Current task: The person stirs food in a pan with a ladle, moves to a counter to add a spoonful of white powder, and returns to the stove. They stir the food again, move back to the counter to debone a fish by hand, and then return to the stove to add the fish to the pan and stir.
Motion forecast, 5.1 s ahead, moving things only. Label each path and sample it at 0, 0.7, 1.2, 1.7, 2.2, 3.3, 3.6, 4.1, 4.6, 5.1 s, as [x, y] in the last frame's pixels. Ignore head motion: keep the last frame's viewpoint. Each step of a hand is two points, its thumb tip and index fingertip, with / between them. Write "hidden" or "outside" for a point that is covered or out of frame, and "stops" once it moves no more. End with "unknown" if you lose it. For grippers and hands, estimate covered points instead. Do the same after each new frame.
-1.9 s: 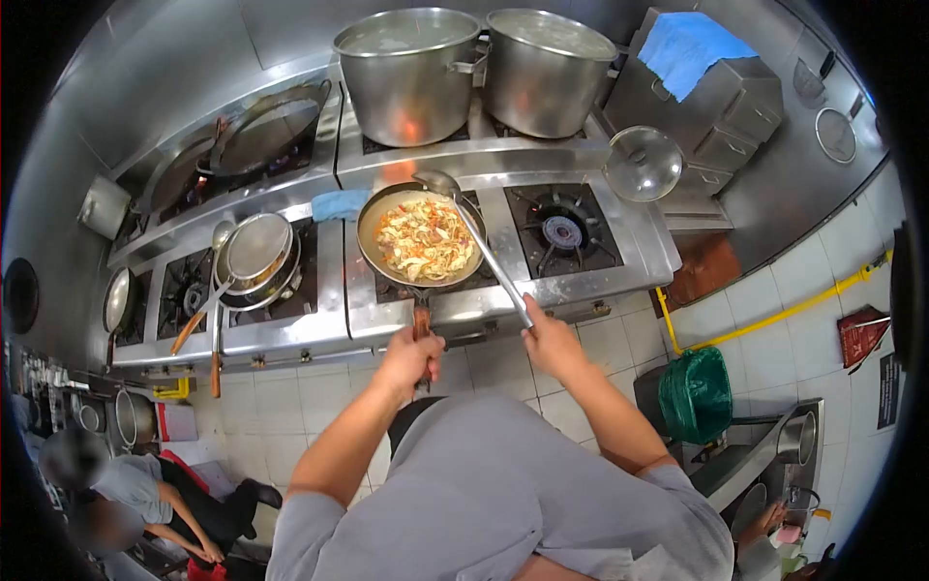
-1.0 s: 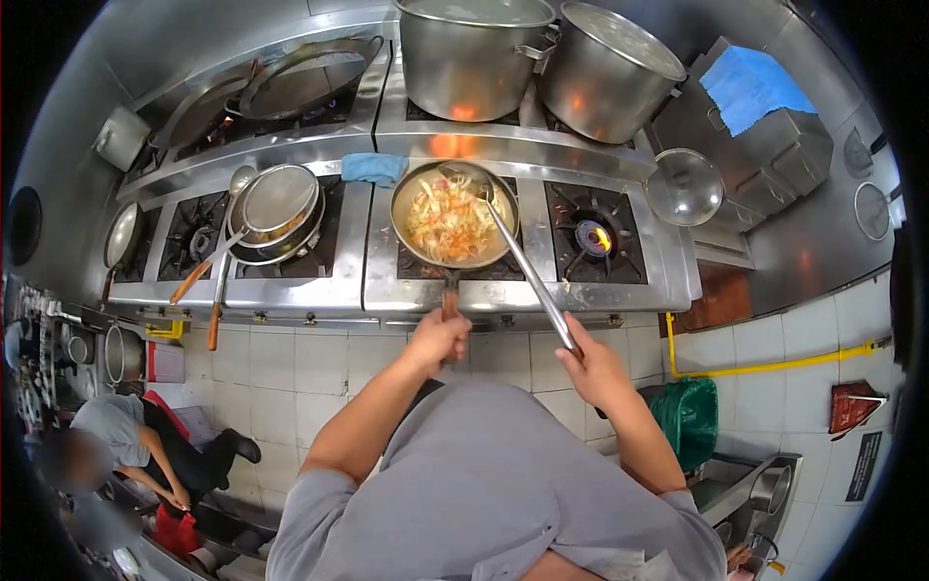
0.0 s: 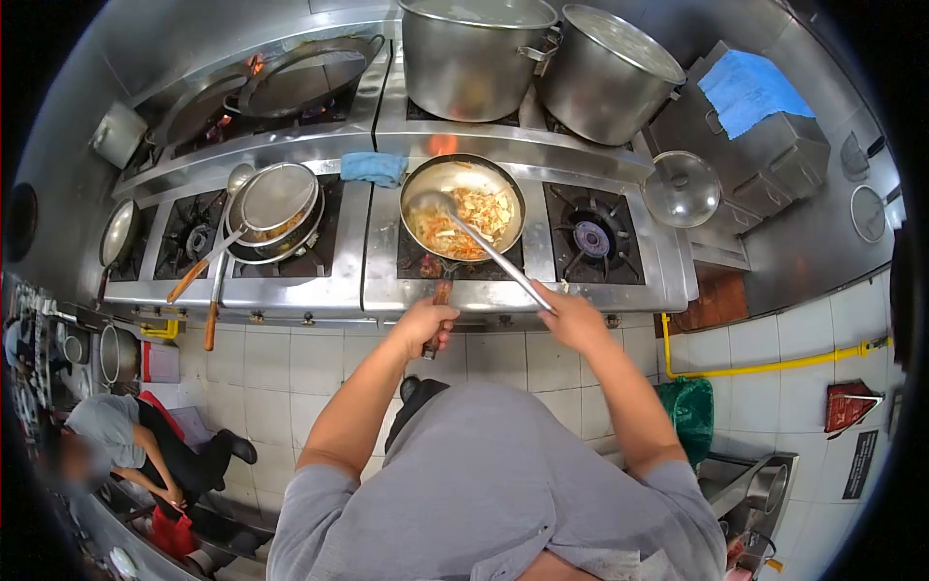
frying pan with wooden handle: [462, 211] [466, 227] [462, 224] [457, 249] [465, 236] [462, 217] stops
long metal ladle: [489, 250] [543, 283] [537, 262] [532, 297] [526, 297] [538, 269] [490, 294] [249, 550] [247, 575] outside
left hand: [458, 307]/[449, 307] [483, 344]/[475, 343] [473, 320]/[465, 328] [475, 352]/[466, 359] [475, 353]/[469, 352] [415, 485]/[400, 483] outside outside outside outside
right hand: [545, 309]/[538, 276] [595, 354]/[590, 322] [562, 333]/[567, 300] [602, 374]/[597, 330] [575, 372]/[571, 339] [533, 342]/[537, 341] [478, 386]/[480, 381] [321, 577]/[324, 575] outside outside

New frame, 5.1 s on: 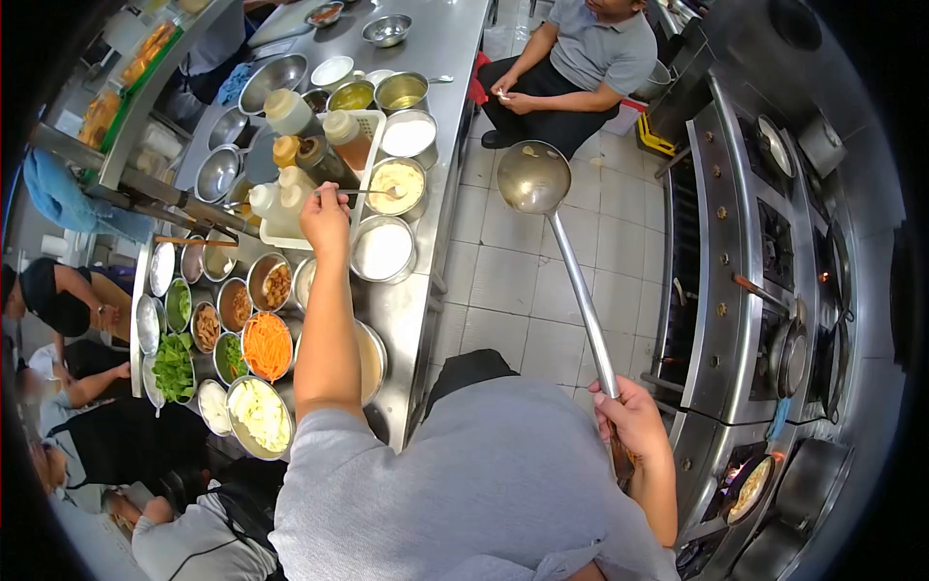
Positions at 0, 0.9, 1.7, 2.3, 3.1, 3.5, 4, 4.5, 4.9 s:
long metal ladle: [578, 282] [524, 285] [521, 282] [511, 297] [569, 295] [578, 282] [547, 251] stops
small metal spoon: [373, 192] [376, 189] [369, 239] [336, 232] [402, 125] [381, 118] [414, 83] [421, 88] [421, 99]
left hand: [328, 179]/[338, 182] [345, 176]/[351, 181] [351, 236]/[352, 235] [269, 234]/[283, 233] [386, 111]/[389, 115] [329, 111]/[341, 110] [331, 79]/[347, 75] [350, 84]/[365, 80] [353, 94]/[370, 93]
right hand: [598, 394]/[593, 390] [566, 394]/[561, 389] [565, 392]/[560, 384] [563, 406]/[556, 399] [589, 408]/[584, 401] [591, 397]/[585, 391] [572, 372]/[563, 367] stops

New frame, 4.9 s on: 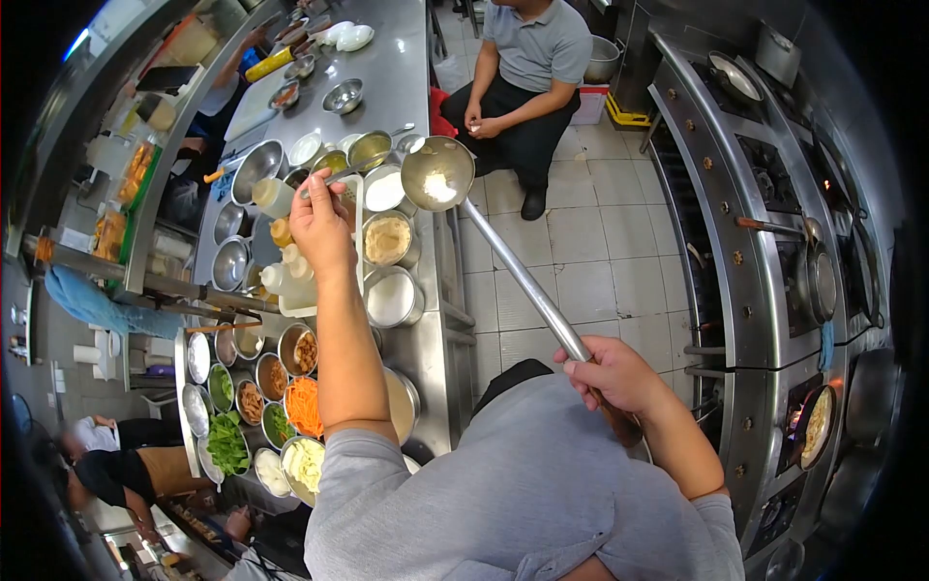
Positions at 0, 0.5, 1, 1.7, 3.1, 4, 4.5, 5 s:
frying pan with wooden handle: [816, 427] [816, 427] [816, 427] [816, 427] [803, 443] [806, 446] [812, 440] [813, 430]
long metal ladle: [512, 261] [515, 268] [638, 291] [795, 467] [808, 509] [798, 512] [801, 507] [803, 491]
left hand: [312, 175]/[326, 169] [315, 180]/[328, 174] [373, 211]/[359, 206] [732, 409]/[747, 384] [793, 463]/[791, 460] [798, 467]/[797, 462] [800, 465]/[799, 462] [806, 457]/[800, 459]
right hand: [569, 365]/[559, 361] [571, 370]/[562, 366] [652, 394]/[638, 383] [761, 490]/[774, 490] [783, 555]/[795, 542] [771, 551]/[784, 541] [771, 551]/[784, 540] [772, 521]/[782, 517]

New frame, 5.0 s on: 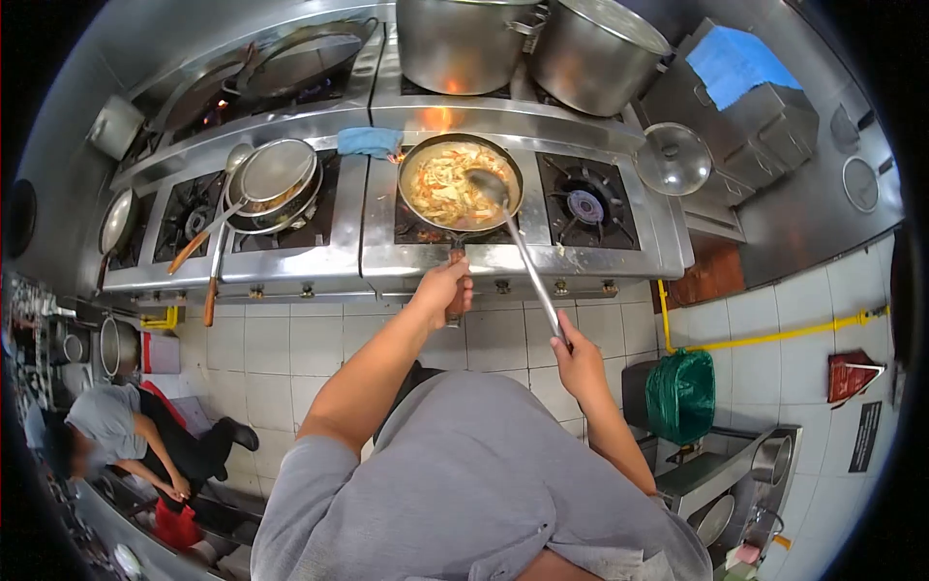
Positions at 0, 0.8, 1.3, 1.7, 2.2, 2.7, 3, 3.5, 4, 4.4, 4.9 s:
frying pan with wooden handle: [460, 186] [466, 220] [488, 211] [487, 207] [464, 186] [447, 185] [445, 179] [475, 192] [478, 184] [469, 184] [460, 181]
long metal ladle: [527, 259] [546, 252] [540, 274] [530, 252] [513, 247] [487, 224] [493, 227] [544, 275] [535, 261] [519, 250] [519, 222]
left hand: [467, 259]/[467, 272] [479, 327]/[464, 330] [479, 318]/[470, 311] [476, 326]/[466, 314] [477, 295]/[466, 290] [451, 266]/[450, 274] [422, 252]/[421, 261] [472, 291]/[462, 292] [473, 287]/[464, 286] [472, 273]/[465, 274] [460, 262]/[452, 269]
right hand: [552, 337]/[558, 306] [616, 319]/[602, 280] [589, 345]/[584, 315] [573, 331]/[572, 297] [552, 330]/[553, 295] [497, 285]/[510, 252] [563, 278]/[547, 246] [605, 334]/[594, 300] [586, 329]/[579, 299] [561, 333]/[562, 299] [527, 291]/[538, 261]

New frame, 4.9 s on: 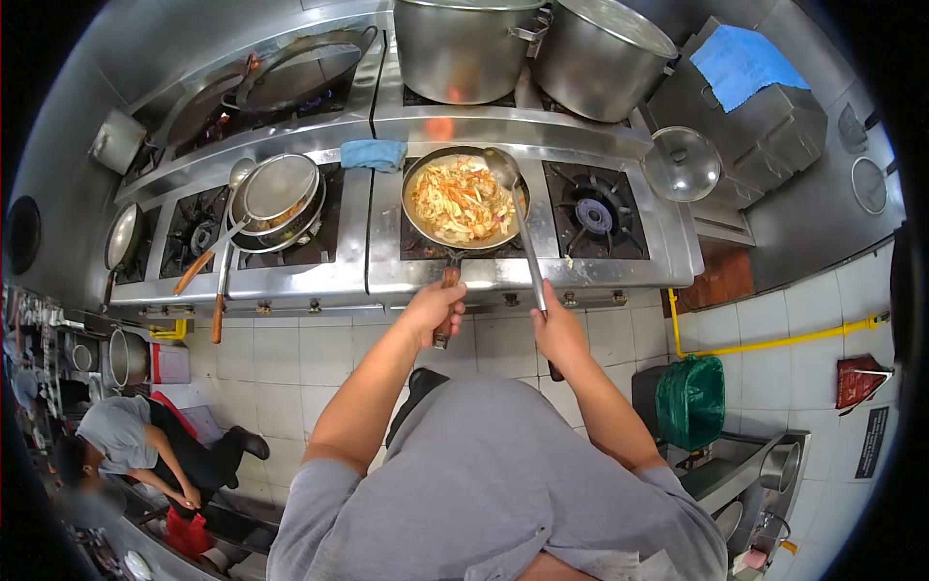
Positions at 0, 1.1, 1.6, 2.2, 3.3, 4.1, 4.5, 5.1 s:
frying pan with wooden handle: [464, 200] [474, 217] [466, 195] [458, 191] stops
long metal ladle: [525, 240] [537, 267] [529, 242] [473, 249] [528, 231] [543, 241] [523, 222] [513, 244]
left hand: [465, 284]/[458, 290] [487, 331]/[478, 331] [472, 286]/[468, 289] [448, 275]/[449, 287] [447, 242]/[423, 212] [501, 207]/[500, 141] [486, 388]/[568, 204] [475, 274]/[473, 282]
right hand: [534, 311]/[545, 280] [587, 344]/[583, 309] [544, 317]/[554, 283] [500, 289]/[485, 281] [547, 311]/[552, 278] [574, 334]/[572, 298] [558, 321]/[556, 282] [541, 328]/[548, 293]

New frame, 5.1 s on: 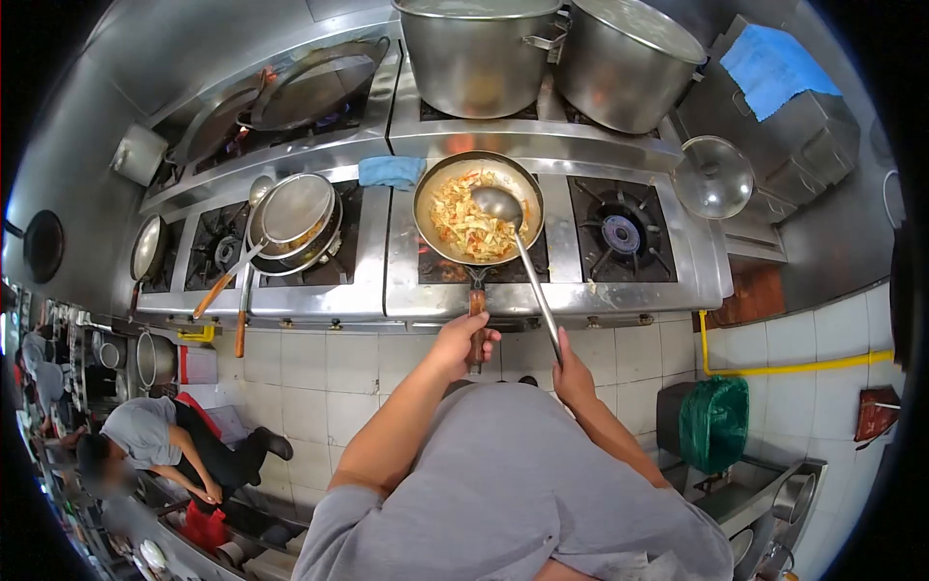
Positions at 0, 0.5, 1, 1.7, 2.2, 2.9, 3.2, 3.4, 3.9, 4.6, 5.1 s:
frying pan with wooden handle: [478, 211] [481, 210] [481, 210] [481, 210] [481, 210] [481, 210] [481, 210] [481, 210] [478, 209] [480, 239] [492, 228]
long metal ladle: [531, 273] [559, 207] [566, 85] outside [509, 123] [439, 275] [410, 248] [421, 237] [525, 260] [552, 344] [550, 330]
left hand: [486, 310]/[486, 317] [550, 309]/[549, 285] [548, 120]/[559, 129] outside [435, 156]/[467, 166] [411, 313]/[419, 311] [381, 318]/[377, 289] [414, 330]/[401, 299] [477, 308]/[484, 317] [472, 362]/[463, 368] [487, 344]/[479, 344]
right hand: [557, 361]/[565, 326] [541, 321]/[547, 274] [608, 379]/[643, 350] [567, 469]/[573, 471] [598, 415]/[609, 404] [572, 404]/[583, 385] [558, 400]/[565, 378] [518, 391]/[510, 369] [538, 348]/[557, 317] [637, 414]/[629, 374] [609, 423]/[610, 385]

